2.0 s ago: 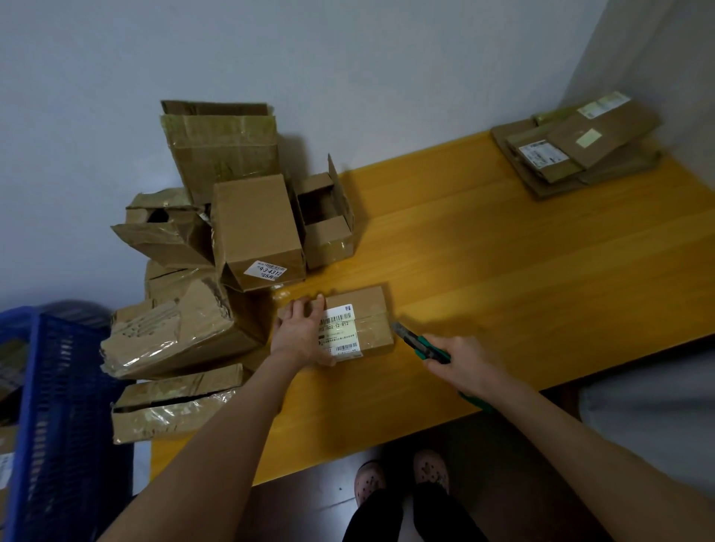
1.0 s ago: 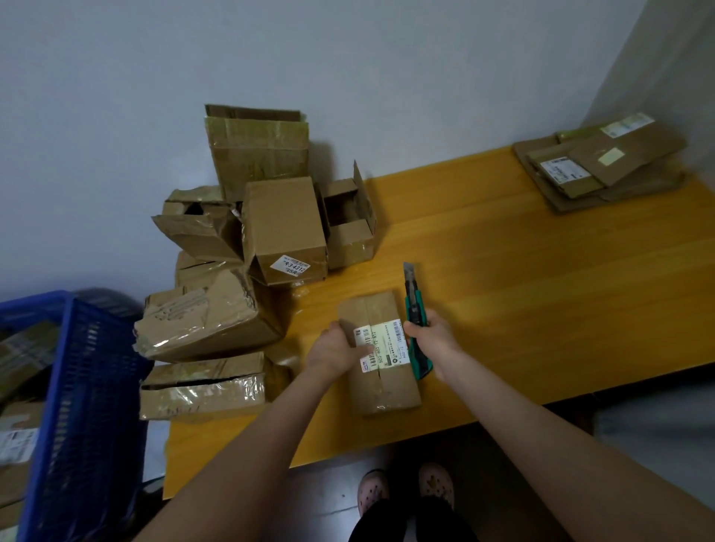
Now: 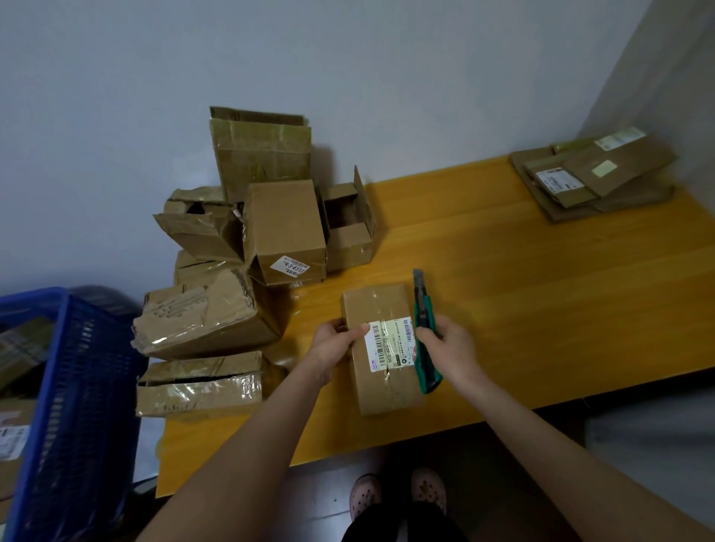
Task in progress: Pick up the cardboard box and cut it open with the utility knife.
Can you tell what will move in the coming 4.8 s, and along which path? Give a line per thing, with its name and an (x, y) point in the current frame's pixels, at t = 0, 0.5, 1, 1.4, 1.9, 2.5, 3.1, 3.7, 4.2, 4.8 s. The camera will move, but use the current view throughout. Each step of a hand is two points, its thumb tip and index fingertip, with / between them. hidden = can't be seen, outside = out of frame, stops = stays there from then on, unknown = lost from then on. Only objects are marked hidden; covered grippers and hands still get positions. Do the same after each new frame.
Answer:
small cardboard box with white and yellow label: (383, 348) (379, 346) (378, 341) (375, 335) (364, 319) (346, 318) (354, 316) (352, 326) stops
green utility knife: (425, 331) (405, 340) (400, 331) (395, 334) (401, 354) (436, 328) (423, 318) (447, 355) (447, 366) (444, 376)
left hand: (369, 326)/(361, 323) (366, 323)/(356, 324) (364, 319)/(353, 319) (362, 314)/(351, 314) (352, 307)/(340, 311) (330, 314)/(320, 323) (382, 341)/(376, 271) (369, 360)/(378, 292) stops
right hand: (420, 327)/(418, 323) (399, 337)/(400, 298) (395, 328)/(393, 293) (390, 332)/(388, 299) (403, 349)/(401, 338) (432, 330)/(438, 315) (419, 312)/(421, 321) (442, 353)/(439, 332) (439, 363)/(438, 347) (434, 372)/(435, 357)

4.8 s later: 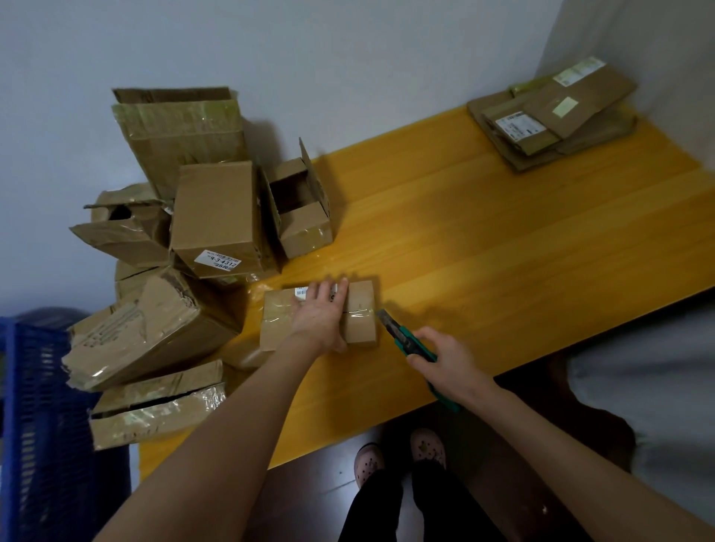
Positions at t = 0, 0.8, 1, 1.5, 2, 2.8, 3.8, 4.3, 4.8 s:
small cardboard box with white and yellow label: (318, 315) (321, 320) (322, 325) (343, 335) (340, 326) (338, 328) (344, 324) (329, 277) (338, 263)
green utility knife: (418, 354) (403, 295) (390, 276) (424, 346) stops
left hand: (345, 347)/(342, 274) (361, 331)/(322, 276) (327, 340)/(295, 287) (338, 337)/(300, 304) (337, 327)/(298, 296) (317, 319)/(310, 318) (305, 288)/(310, 299) (262, 249)/(265, 249) (270, 241)/(282, 254)
right hand: (406, 352)/(407, 335) (425, 300)/(430, 268) (423, 293)/(424, 257) (341, 334)/(361, 322) (337, 324)/(349, 314) (349, 321)/(362, 312) (349, 308)/(379, 287) (368, 247)/(371, 258) (384, 236)/(427, 192)

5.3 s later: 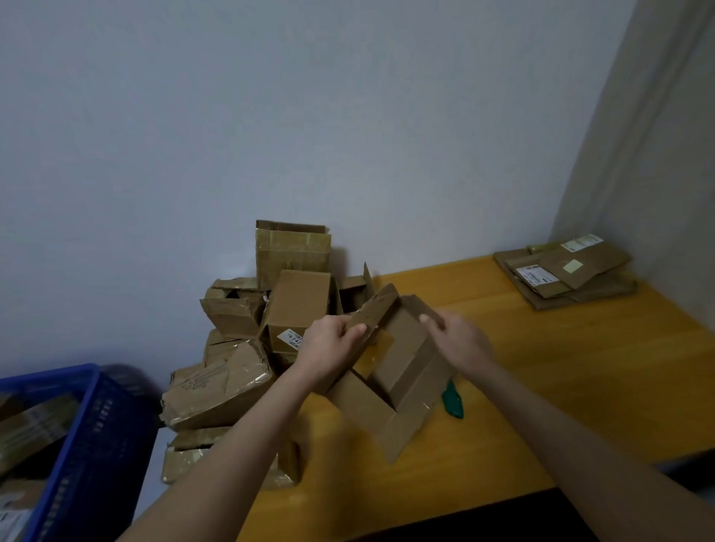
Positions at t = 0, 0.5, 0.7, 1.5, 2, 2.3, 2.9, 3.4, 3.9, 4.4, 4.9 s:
small cardboard box with white and yellow label: (391, 363) (399, 344) (402, 342) (414, 333) (401, 324) (402, 337) (412, 340) (401, 329) (420, 330) (428, 346) (397, 394)
left hand: (363, 321)/(364, 330) (361, 328)/(308, 327) (371, 336)/(336, 332) (321, 310)/(346, 332) (343, 322)/(347, 305) (375, 366)/(377, 328) (387, 379)/(396, 341) (366, 325)/(345, 313) (350, 348)/(363, 337) (355, 363)/(370, 338) (402, 441)/(389, 367)
right hand: (424, 313)/(425, 321) (451, 310)/(457, 339) (456, 315)/(462, 345) (478, 331)/(477, 326) (473, 314)/(456, 322) (494, 299)/(461, 323) (441, 345)/(449, 344) (459, 324)/(456, 336) (472, 331)/(464, 341) (482, 322)/(463, 333) (431, 378)/(431, 374)

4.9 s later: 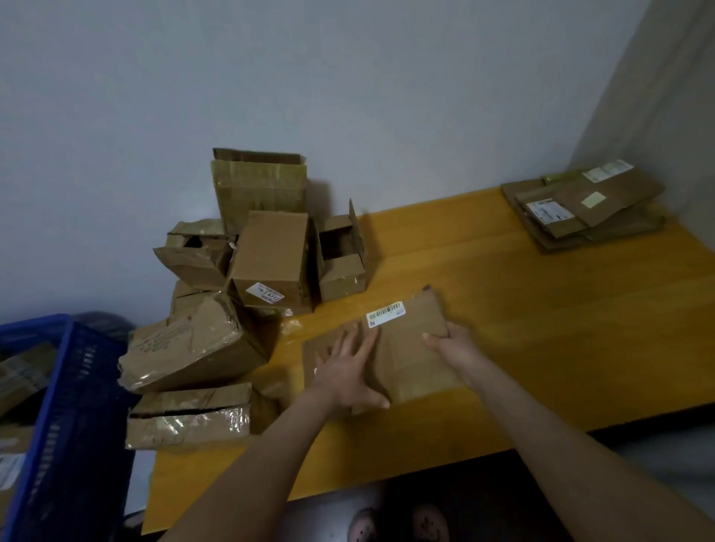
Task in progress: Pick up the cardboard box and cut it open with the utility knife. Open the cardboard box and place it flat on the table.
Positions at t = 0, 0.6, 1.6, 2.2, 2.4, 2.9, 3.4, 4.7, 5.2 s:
small cardboard box with white and yellow label: (382, 353) (369, 359) (382, 360) (379, 356) (375, 358) (443, 334) (583, 295) (652, 262) (652, 262)
left hand: (386, 403)/(374, 324) (384, 389)/(373, 344) (372, 351)/(356, 327) (358, 351)/(338, 328) (337, 358)/(305, 340) (387, 321)/(371, 326) (524, 279)/(499, 277) (580, 291)/(549, 244) (457, 336)/(430, 294)
right hand: (421, 335)/(421, 330) (447, 337)/(453, 313) (373, 347)/(378, 325) (400, 354)/(405, 325) (425, 362)/(461, 341) (529, 323)/(536, 318) (687, 288)/(681, 287) (602, 271)/(598, 232) (491, 311)/(478, 268)

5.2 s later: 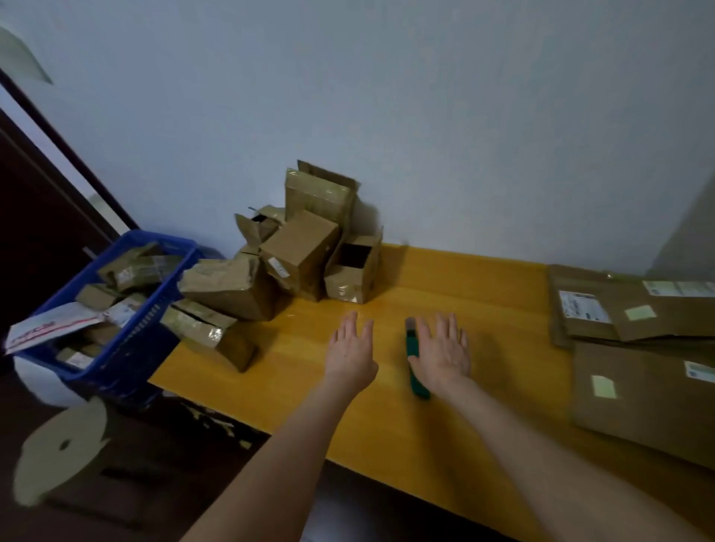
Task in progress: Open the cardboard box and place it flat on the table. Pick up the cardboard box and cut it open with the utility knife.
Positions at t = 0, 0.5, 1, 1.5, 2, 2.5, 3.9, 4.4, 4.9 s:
green utility knife: (416, 359) (416, 359) (416, 359) (416, 359) (416, 359) (416, 359) (328, 352) (336, 359) (332, 361)
narrow taped cardboard box with red sticker: (208, 334) (208, 334) (215, 339) (240, 342) (307, 351) (309, 349) (307, 322) stops
left hand: (370, 354)/(367, 312) (222, 324)/(223, 292) (169, 293)/(156, 291) (208, 291)/(205, 299) (261, 321)/(270, 296) (305, 338)/(324, 303) (289, 330)/(312, 296) stops
right hand: (411, 349)/(422, 311) (254, 332)/(269, 298) (232, 306)/(251, 310) (244, 324)/(258, 344) (291, 342)/(307, 356) (306, 330)/(337, 332) (324, 340)/(327, 342) (324, 357)/(343, 340) (322, 354)/(340, 335)

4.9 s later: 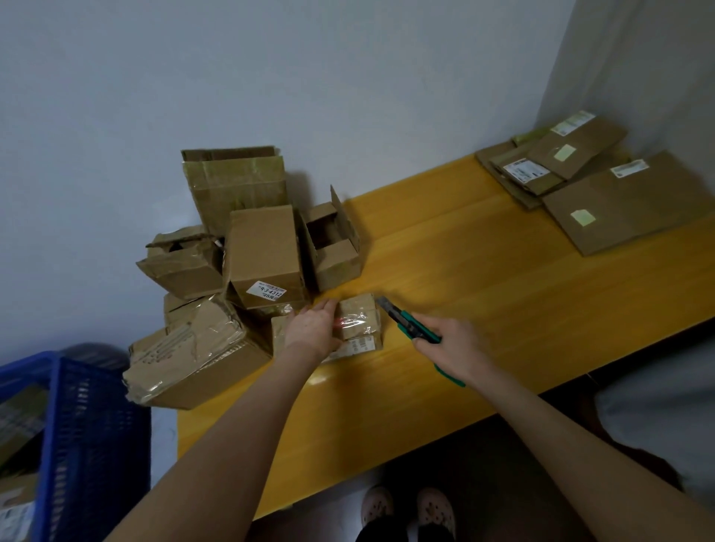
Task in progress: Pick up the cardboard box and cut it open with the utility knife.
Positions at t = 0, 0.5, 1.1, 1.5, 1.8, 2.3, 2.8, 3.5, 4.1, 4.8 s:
green utility knife: (422, 336) (423, 342) (431, 359) (418, 319) (399, 339) (397, 346) (405, 335) (425, 348) (427, 369) (385, 332)
narrow taped cardboard box with red sticker: (326, 331) (326, 331) (327, 332) (347, 351) (345, 355) (343, 352) (330, 331) (330, 331) (330, 331) (349, 366)
left hand: (340, 342)/(335, 296) (340, 340)/(335, 298) (341, 338)/(336, 294) (358, 362)/(372, 319) (344, 345)/(306, 316) (357, 356)/(317, 317) (341, 338)/(340, 294) (339, 334)/(342, 289) (340, 330)/(342, 288) (345, 335)/(328, 332)
right hand: (414, 336)/(410, 307) (412, 342)/(408, 312) (420, 360)/(412, 330) (410, 309)/(413, 322) (392, 330)/(396, 335) (391, 335)/(392, 340) (399, 325)/(403, 330) (419, 349)/(420, 332) (418, 369)/(418, 358) (373, 323)/(375, 331)

